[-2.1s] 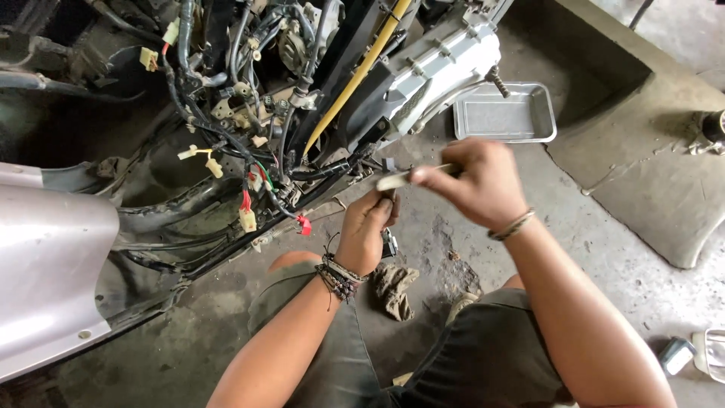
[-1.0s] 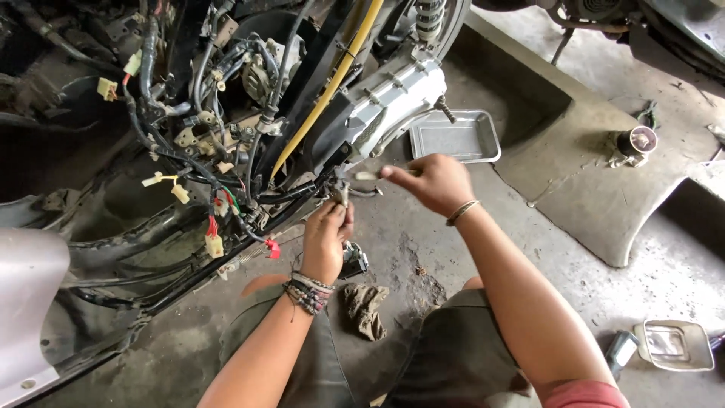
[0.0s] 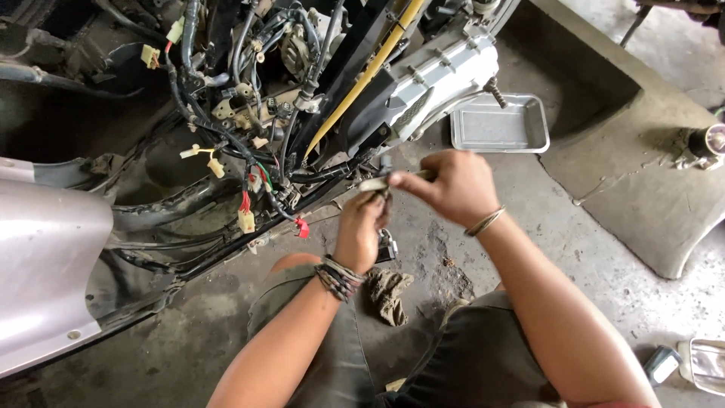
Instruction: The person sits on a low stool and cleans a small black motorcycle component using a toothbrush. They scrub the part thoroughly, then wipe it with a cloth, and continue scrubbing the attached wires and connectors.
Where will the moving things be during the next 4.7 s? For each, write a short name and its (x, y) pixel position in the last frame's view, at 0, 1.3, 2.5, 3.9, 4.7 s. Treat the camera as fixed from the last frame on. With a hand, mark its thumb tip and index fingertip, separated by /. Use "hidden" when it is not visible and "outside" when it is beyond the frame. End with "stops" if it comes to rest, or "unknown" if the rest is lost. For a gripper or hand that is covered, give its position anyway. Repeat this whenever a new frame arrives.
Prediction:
pale toothbrush: (399, 179) (418, 186) (439, 166) (467, 145) (421, 178)
left hand: (381, 196)/(392, 210) (395, 202)/(402, 221) (389, 201)/(390, 215) (394, 200)/(397, 201) (387, 194)/(391, 189)
right hand: (389, 178)/(431, 194) (416, 188)/(455, 195) (433, 171)/(458, 169) (466, 149)/(500, 164) (416, 178)/(456, 198)

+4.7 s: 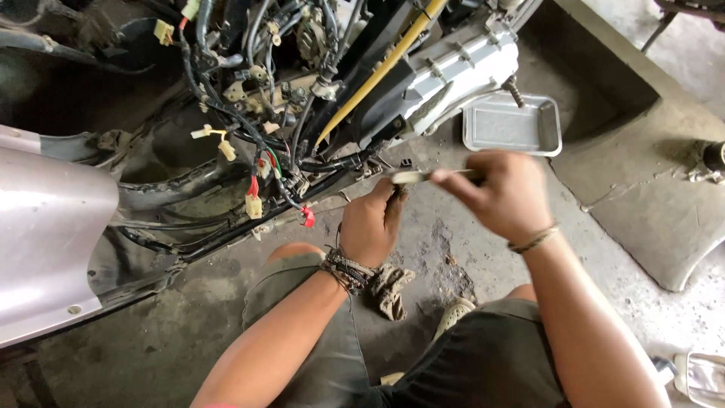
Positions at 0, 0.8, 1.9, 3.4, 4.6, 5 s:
pale toothbrush: (433, 175) (446, 181) (438, 177) (467, 164) (469, 195) (465, 199)
small black component with wires and connector: (399, 190) (414, 191) (404, 190) (400, 183) (424, 214) (426, 215)
left hand: (398, 189)/(402, 184) (414, 195)/(414, 193) (405, 189)/(407, 191) (398, 185)/(400, 184) (404, 222)/(405, 235) (402, 216)/(407, 235)
right hand: (428, 174)/(467, 197) (442, 184)/(481, 202) (435, 178)/(468, 196) (469, 160)/(496, 188) (465, 197)/(502, 191) (455, 205)/(488, 195)

